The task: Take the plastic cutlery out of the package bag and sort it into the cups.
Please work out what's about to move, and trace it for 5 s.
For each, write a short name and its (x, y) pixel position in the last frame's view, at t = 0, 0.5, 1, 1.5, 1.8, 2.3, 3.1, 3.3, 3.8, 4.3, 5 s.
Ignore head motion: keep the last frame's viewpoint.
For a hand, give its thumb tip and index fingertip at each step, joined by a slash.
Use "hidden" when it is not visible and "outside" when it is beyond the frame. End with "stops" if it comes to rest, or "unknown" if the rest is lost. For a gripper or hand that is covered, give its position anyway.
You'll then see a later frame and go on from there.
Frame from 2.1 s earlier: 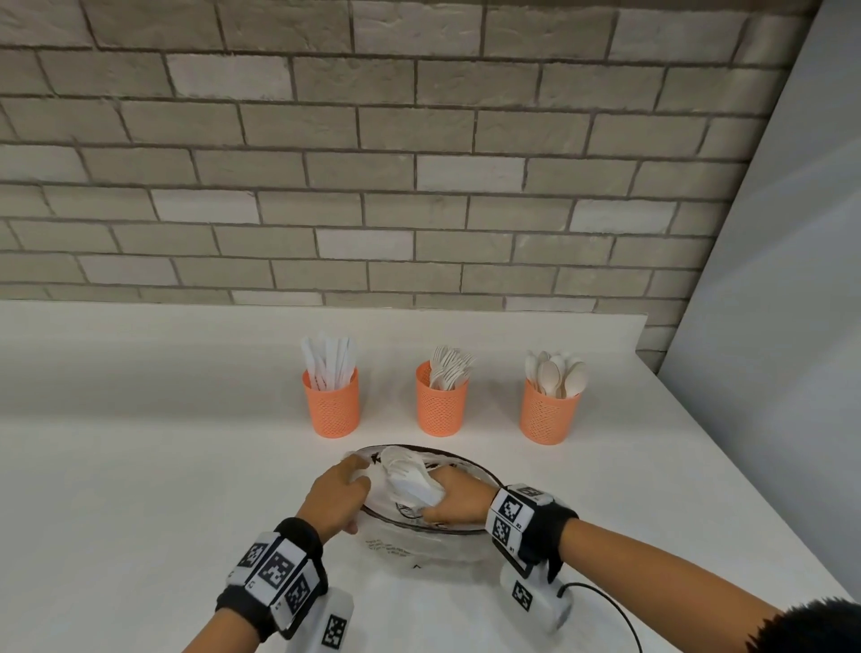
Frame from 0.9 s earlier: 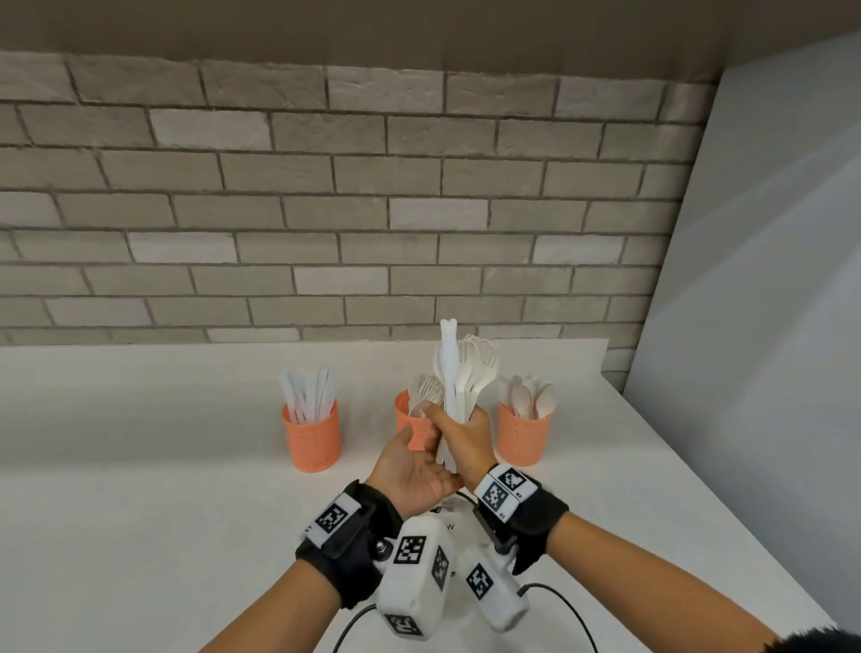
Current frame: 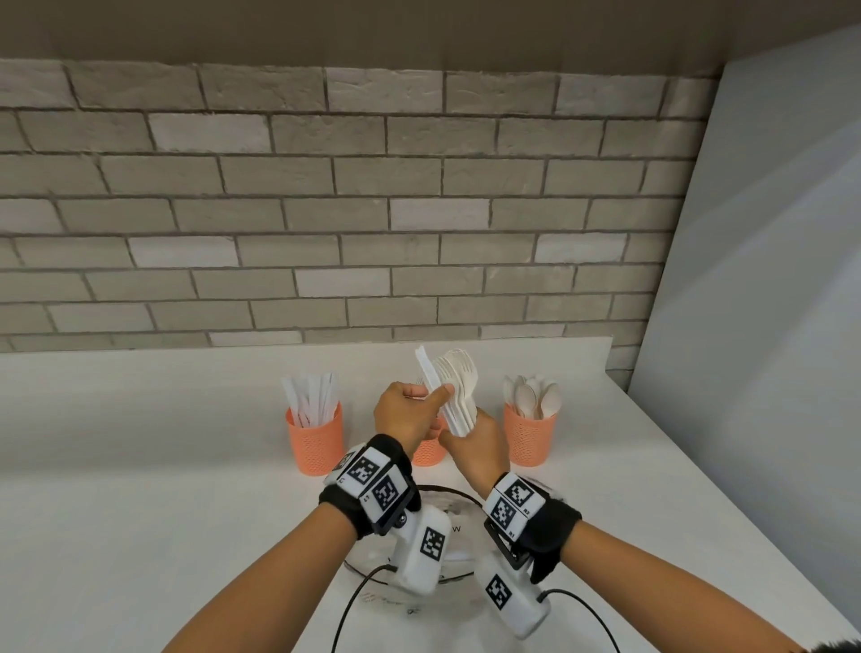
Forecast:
bunch of white plastic cutlery: (459, 397) (454, 404) (442, 414) (441, 406) (439, 401) (435, 404) (434, 397) (435, 398) (451, 413) (467, 406) (470, 413)
white plastic knives: (435, 381) (421, 398) (390, 400) (291, 349) (302, 373) (318, 395) hidden hidden hidden hidden hidden
white plastic forks: hidden hidden hidden hidden hidden hidden hidden hidden (408, 401) (412, 395) (423, 387)
left hand: (449, 382)/(427, 390) (424, 402)/(423, 410) (389, 389)/(399, 397) (284, 336)/(278, 325) (304, 377)/(294, 342) (308, 413)/(310, 374) (406, 373)/(410, 398) (423, 389)/(429, 409) (395, 382)/(408, 391) (445, 402)/(439, 409) (420, 375)/(433, 385)
right hand: (437, 430)/(443, 425) (425, 437)/(433, 427) (413, 430)/(421, 439) (419, 405)/(417, 413) (418, 401)/(416, 403) (415, 401)/(409, 400) (415, 391)/(409, 404) (414, 405)/(417, 417) (432, 413)/(425, 428) (453, 415)/(457, 423) (457, 437)/(460, 435)

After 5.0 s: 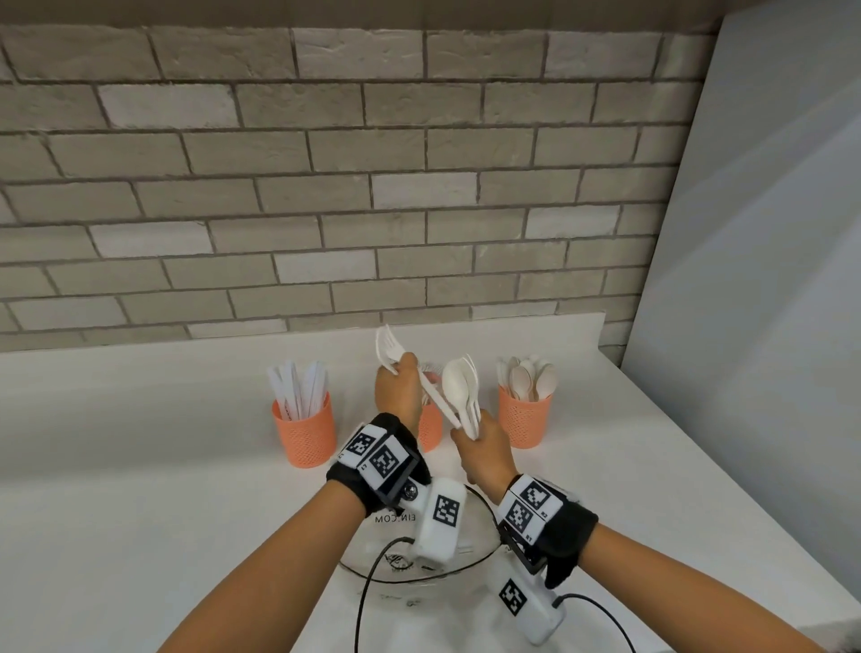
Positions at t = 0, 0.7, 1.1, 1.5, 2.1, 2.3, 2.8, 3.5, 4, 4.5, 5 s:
bunch of white plastic cutlery: (464, 400) (457, 396) (457, 399) (454, 394) (469, 394) (465, 394) (464, 402) (468, 417) (471, 410) (495, 399) (575, 341)
white plastic forks: (414, 376) (415, 392) (420, 392) (415, 412) (423, 429) (426, 426) (402, 403) (418, 422) (432, 423) (393, 409) (358, 361)
left hand: (411, 362)/(424, 373) (454, 391)/(438, 393) (445, 391)/(430, 388) (430, 380)/(435, 390) (422, 388)/(430, 392) (426, 383)/(433, 393) (391, 377)/(408, 381) (452, 379)/(440, 397) (439, 378)/(451, 399) (414, 370)/(410, 391) (355, 321)/(364, 346)
right hand: (452, 425)/(455, 423) (454, 419)/(445, 396) (447, 423)/(444, 408) (457, 422)/(457, 408) (472, 421)/(473, 404) (470, 421)/(469, 402) (462, 419)/(464, 415) (457, 399)/(445, 418) (460, 396)/(449, 421) (484, 409)/(483, 415) (557, 329)/(544, 349)

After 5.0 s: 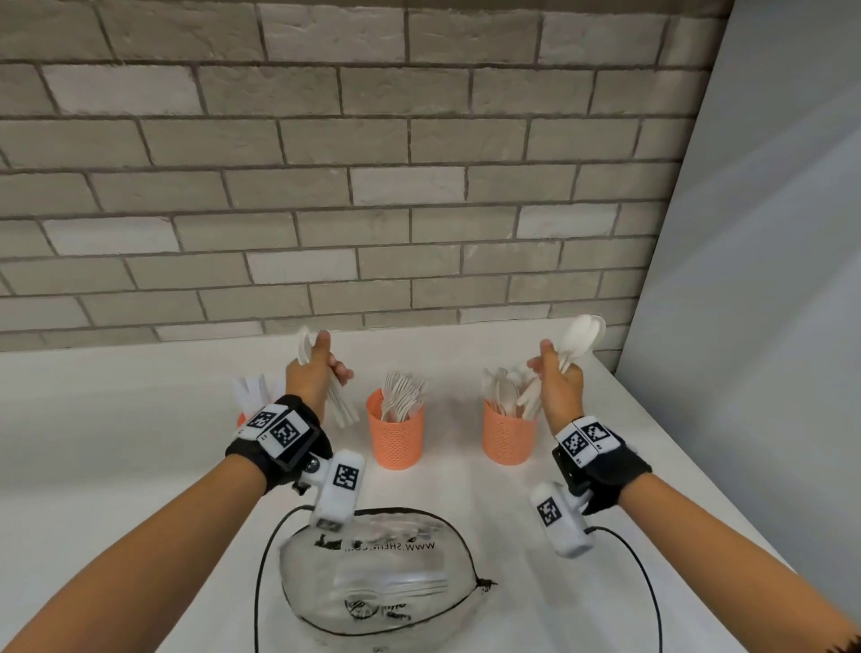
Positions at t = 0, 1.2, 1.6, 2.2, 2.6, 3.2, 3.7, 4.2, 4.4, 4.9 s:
clear plastic drawstring bag: (379, 576) (379, 576) (379, 576) (379, 576) (379, 576) (377, 579) (389, 570) (387, 570) (383, 586) (402, 571)
bunch of white plastic cutlery: (565, 357) (523, 386) hidden hidden hidden hidden hidden hidden hidden hidden
white plastic forks: (326, 377) (388, 383) (404, 393) hidden hidden hidden hidden hidden hidden hidden
handful of white plastic cutlery: hidden hidden hidden hidden hidden hidden hidden (373, 551) (366, 543) (419, 446)
left hand: (323, 332)/(332, 361) (379, 371)/(389, 351) (382, 366)/(390, 367) (424, 387)/(397, 366) (392, 366)/(387, 350) (336, 582)/(337, 570) (333, 624)/(336, 513) (315, 551)/(327, 520) (296, 564)/(308, 533) (333, 542)/(322, 538)
right hand: (546, 343)/(530, 365) (502, 382)/(521, 356) (506, 376)/(508, 370) (489, 391)/(489, 372) (445, 410)/(439, 411) (392, 616)/(384, 561) (389, 613)/(384, 558) (376, 582)/(378, 566) (364, 584)/(369, 566) (382, 447)/(389, 460)

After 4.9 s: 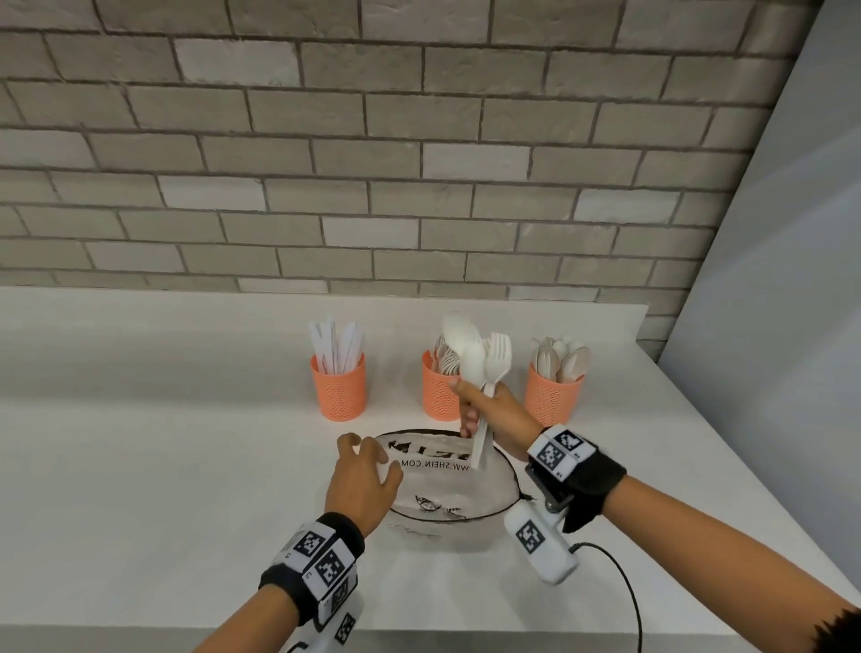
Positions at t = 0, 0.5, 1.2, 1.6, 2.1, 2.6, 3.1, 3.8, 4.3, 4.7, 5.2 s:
handful of white plastic cutlery: (479, 384) (529, 317) (506, 348) (500, 367) (497, 385) (498, 390) (483, 385) (479, 370) (473, 364) (461, 347) (468, 356)
white plastic knives: hidden hidden (516, 299) (485, 314) (459, 327) (447, 334) (350, 307) (352, 344) hidden hidden hidden
white plastic forks: (495, 370) (549, 313) (519, 340) hidden hidden hidden hidden hidden hidden hidden (447, 349)
left hand: (395, 460)/(386, 456) (434, 366)/(456, 382) (477, 378)/(501, 409) (458, 323)/(470, 330) (448, 314)/(451, 326) (451, 330)/(448, 323) (322, 274)/(315, 260) (340, 340)/(343, 324) (399, 311)/(396, 302) (477, 347)/(462, 360) (458, 351)/(472, 360)
right hand: (447, 381)/(452, 392) (490, 314)/(505, 328) (479, 346)/(488, 368) (473, 360)/(481, 386) (474, 375)/(468, 383) (474, 383)/(471, 396) (466, 368)/(451, 392) (472, 348)/(449, 368) (463, 343)/(445, 358) (471, 361)/(474, 350) (482, 379)/(486, 345)

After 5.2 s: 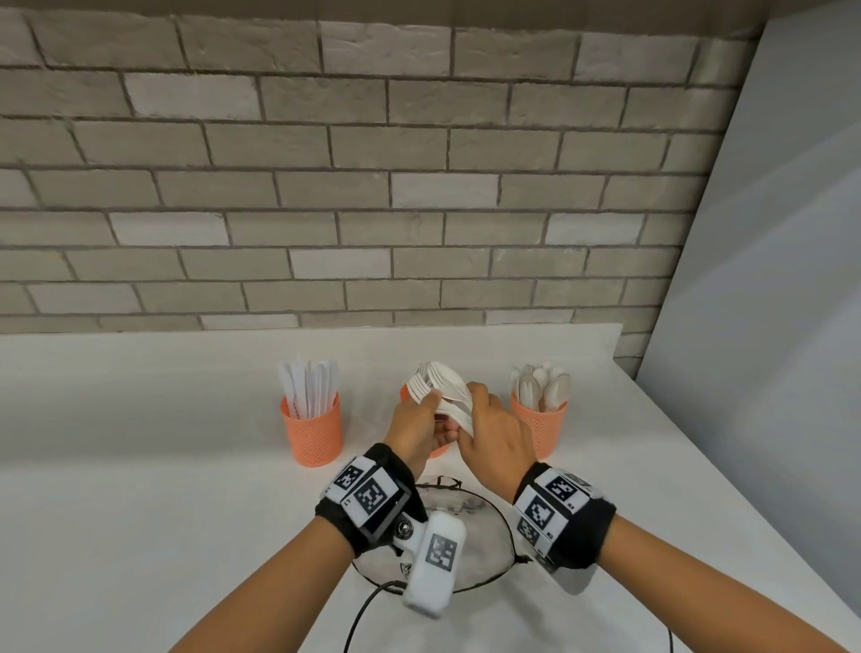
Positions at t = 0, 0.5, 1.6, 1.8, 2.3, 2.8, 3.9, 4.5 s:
handful of white plastic cutlery: (448, 394) (451, 398) (578, 349) (578, 353) (556, 372) (547, 391) hidden hidden
white plastic forks: (425, 388) (425, 392) (386, 343) (397, 351) (402, 369) (428, 386) hidden hidden
left hand: (437, 390)/(452, 398) (434, 391)/(452, 397) (376, 316)/(375, 311) (387, 327)/(385, 321) (393, 339)/(390, 339) (402, 354)/(406, 345) (452, 382)/(437, 360) (404, 353)/(401, 326)
right hand: (464, 418)/(466, 381) (471, 430)/(466, 387) (583, 347)/(567, 345) (580, 352)/(570, 347) (552, 370)/(537, 363) (541, 402)/(551, 374) (530, 376)/(521, 364) (512, 358)/(515, 332)

